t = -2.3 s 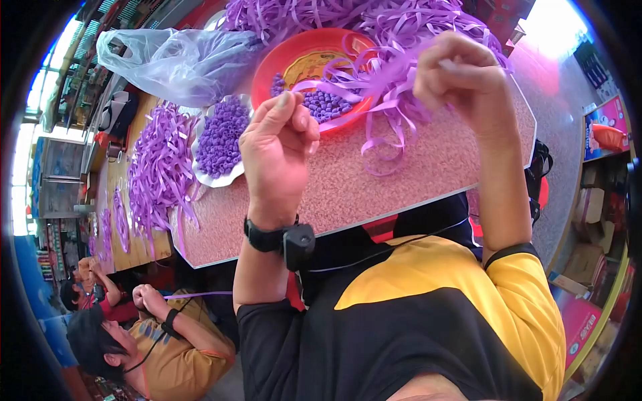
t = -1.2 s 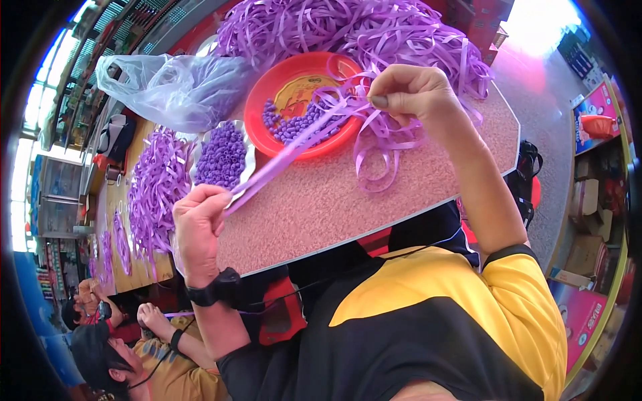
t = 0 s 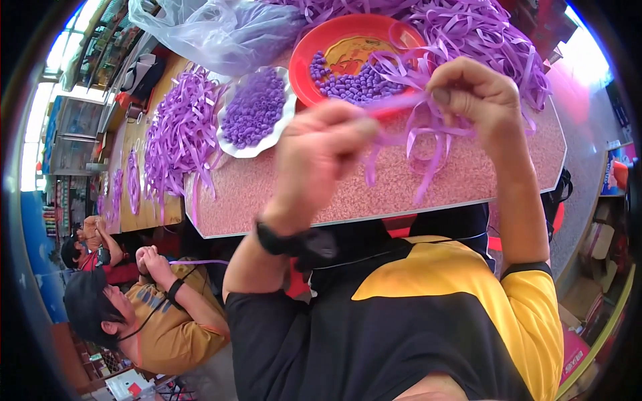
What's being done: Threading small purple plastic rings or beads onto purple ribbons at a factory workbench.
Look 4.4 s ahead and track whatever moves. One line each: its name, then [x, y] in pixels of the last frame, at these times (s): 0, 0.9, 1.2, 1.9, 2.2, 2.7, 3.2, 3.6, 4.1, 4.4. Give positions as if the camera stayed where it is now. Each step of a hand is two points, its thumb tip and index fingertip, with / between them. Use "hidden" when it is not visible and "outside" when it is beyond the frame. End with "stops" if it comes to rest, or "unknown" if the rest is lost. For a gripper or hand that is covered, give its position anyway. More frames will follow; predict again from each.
thin metal needle: hidden [422, 88] [413, 92] [415, 93] [408, 83] [400, 96] [400, 93] [399, 99] [389, 113] [406, 105]
small purple tube bead: hidden hidden hidden hidden [362, 74] [386, 95] [385, 97] [388, 101] [393, 112] hidden
left hand: [369, 122]/[373, 131] [277, 76]/[282, 68] [314, 56]/[320, 49] [329, 52]/[332, 50] [350, 70]/[365, 65] [375, 93]/[387, 85] [375, 98]/[384, 89] [380, 101]/[389, 90] [395, 115]/[395, 101] [371, 129]/[369, 112]
right hand: [435, 98]/[432, 90] [437, 93]/[432, 89] [434, 100]/[430, 96] [436, 101]/[431, 96] [435, 90]/[430, 83] [429, 98]/[421, 90] [428, 97]/[420, 90] [427, 102]/[418, 95] [413, 114]/[404, 106] [425, 107]/[417, 97]

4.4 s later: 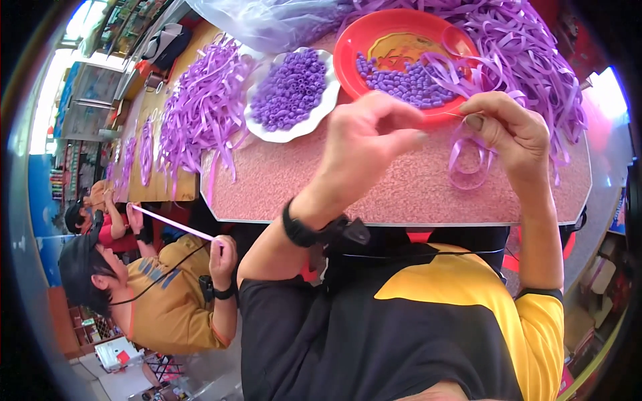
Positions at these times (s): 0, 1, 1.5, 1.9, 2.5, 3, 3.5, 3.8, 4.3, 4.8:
thin metal needle: [453, 114] [449, 120] [442, 122] [428, 124] [429, 123] [432, 123] [474, 84] [520, 76] hidden hidden
purple satin ribbon: [469, 165] [469, 165] [469, 165] [469, 165] [469, 165] [469, 165] [469, 165] [475, 156] [444, 164] [412, 167]
small purple ring bead: hidden hidden [318, 125] [404, 122] [412, 122] [420, 122] hidden hidden hidden hidden
left hand: [414, 133]/[414, 115] [311, 140]/[296, 122] [319, 133]/[316, 120] [391, 125]/[401, 110] [402, 125]/[408, 112] [414, 124]/[418, 111] [458, 163]/[456, 152] [448, 184]/[462, 179] [394, 158]/[407, 162] [346, 137]/[358, 143]
right hand: [473, 120]/[466, 108] [470, 125]/[467, 116] [473, 125]/[463, 117] [460, 127]/[451, 120] [460, 128]/[452, 119] [462, 127]/[452, 119] [494, 95]/[482, 77] [524, 95]/[518, 85] [456, 131]/[444, 132] [459, 112]/[448, 106]

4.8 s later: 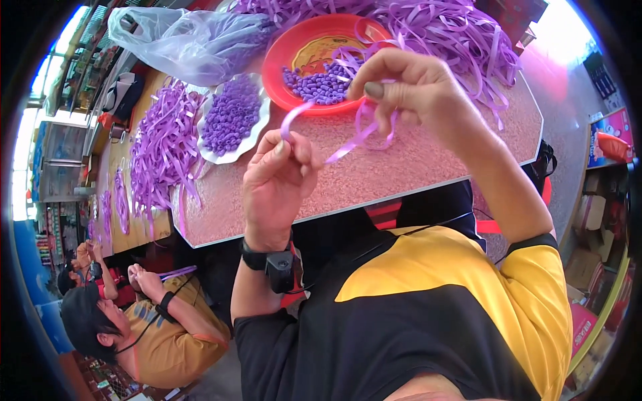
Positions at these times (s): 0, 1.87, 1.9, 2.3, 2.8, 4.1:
thin metal needle: hidden [336, 106] [337, 107] [339, 110] [338, 105] [350, 110]
purple satin ribbon: [341, 150] [351, 151] [352, 151] [349, 150] [344, 148] [351, 141]
left hand: [277, 140]/[287, 142] [315, 113]/[323, 112] [315, 113]/[322, 113] [324, 118]/[327, 116] [314, 122]/[316, 122] [341, 119]/[338, 113]
right hand: [366, 88]/[356, 87] [365, 99]/[349, 92] [365, 98]/[349, 92] [369, 103]/[353, 96] [374, 86]/[368, 74] [368, 108]/[360, 102]

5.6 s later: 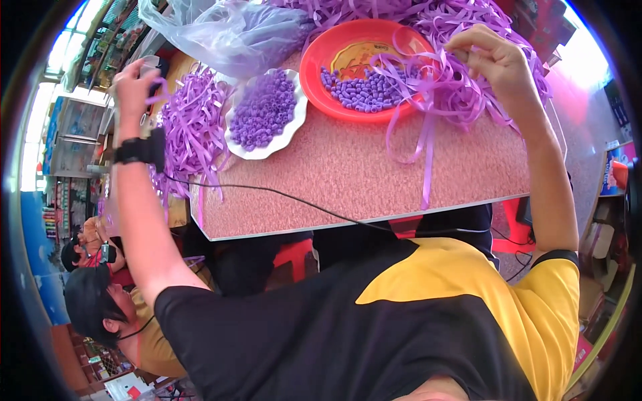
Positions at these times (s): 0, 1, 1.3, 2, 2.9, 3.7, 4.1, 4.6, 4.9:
thin metal needle: hidden [412, 68] [401, 74] [413, 89] [416, 86] [416, 108] stops
small purple tube bead: hidden hidden [379, 70] [402, 90] hidden hidden hidden hidden hidden
left hand: [150, 70]/[140, 59] [334, 65]/[334, 60] [365, 68]/[376, 61] [398, 93]/[399, 81] [316, 113]/[315, 108] [278, 128]/[278, 123] [284, 128]/[282, 124] [290, 121]/[285, 123] [291, 120]/[289, 121]
right hand: [462, 51]/[450, 47] [441, 80]/[430, 69] [431, 84]/[419, 71] [435, 92]/[423, 82] [438, 92]/[428, 84] [436, 110]/[429, 100] stops

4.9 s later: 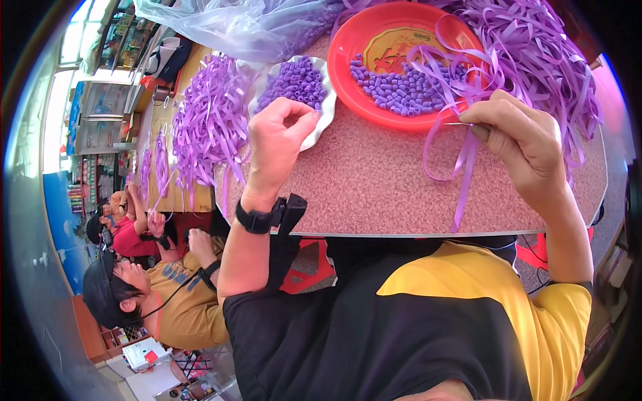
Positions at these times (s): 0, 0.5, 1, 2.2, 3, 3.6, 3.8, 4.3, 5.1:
thin metal needle: [454, 123] [422, 136] [427, 143] hidden hidden [446, 101] [431, 116] [429, 125] [432, 129]
purple satin ribbon: [467, 180] [467, 180] [467, 180] [467, 180] [461, 160] [449, 173] stops
left hand: [315, 117]/[313, 117] [403, 146]/[406, 138] [413, 147]/[413, 138] [429, 213]/[451, 210] [438, 214]/[450, 214] [401, 124]/[411, 127] [403, 123]/[410, 126] [411, 126]/[417, 128] [411, 128]/[418, 130]
right hand: [483, 129]/[471, 118] [462, 139]/[446, 129] [456, 143]/[444, 133] [473, 109]/[452, 93] [463, 114]/[451, 108] [470, 109]/[456, 98] [464, 119]/[452, 107] [460, 128]/[446, 119] [462, 128]/[448, 120]

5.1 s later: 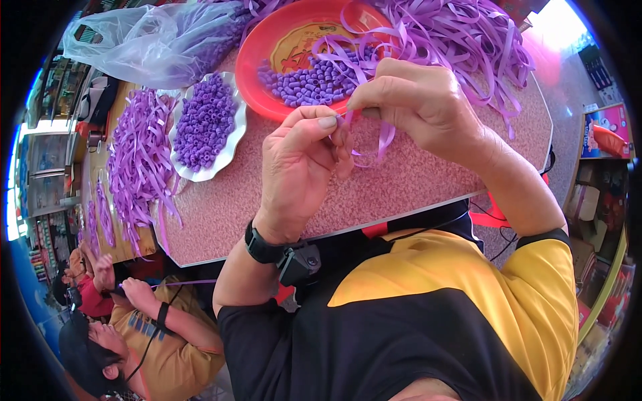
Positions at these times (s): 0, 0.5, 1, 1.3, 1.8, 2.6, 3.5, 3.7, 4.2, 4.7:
thin metal needle: [346, 113] [346, 116] [352, 111] [351, 106] [349, 110] [385, 126] hidden hidden hidden hidden
purple satin ribbon: [373, 152] [375, 150] [374, 149] [370, 152] [365, 151] [378, 144] [375, 106] [383, 114] [229, 53] [204, 38]
left hand: [323, 118]/[331, 118] [326, 121]/[333, 120] [335, 121]/[339, 120] [328, 120]/[328, 120] [342, 121]/[341, 109] [376, 137]/[373, 127] [340, 117]/[349, 121] [341, 123]/[360, 128] [70, 100]/[85, 92] [74, 91]/[75, 91]
right hand: [379, 105]/[361, 100] [376, 106]/[362, 101] [381, 105]/[370, 94] [395, 91]/[383, 80] [378, 107]/[373, 98] [417, 118]/[415, 112] [534, 141]/[524, 149] [504, 37]/[488, 34] [438, 34]/[430, 35] [441, 30]/[431, 29]

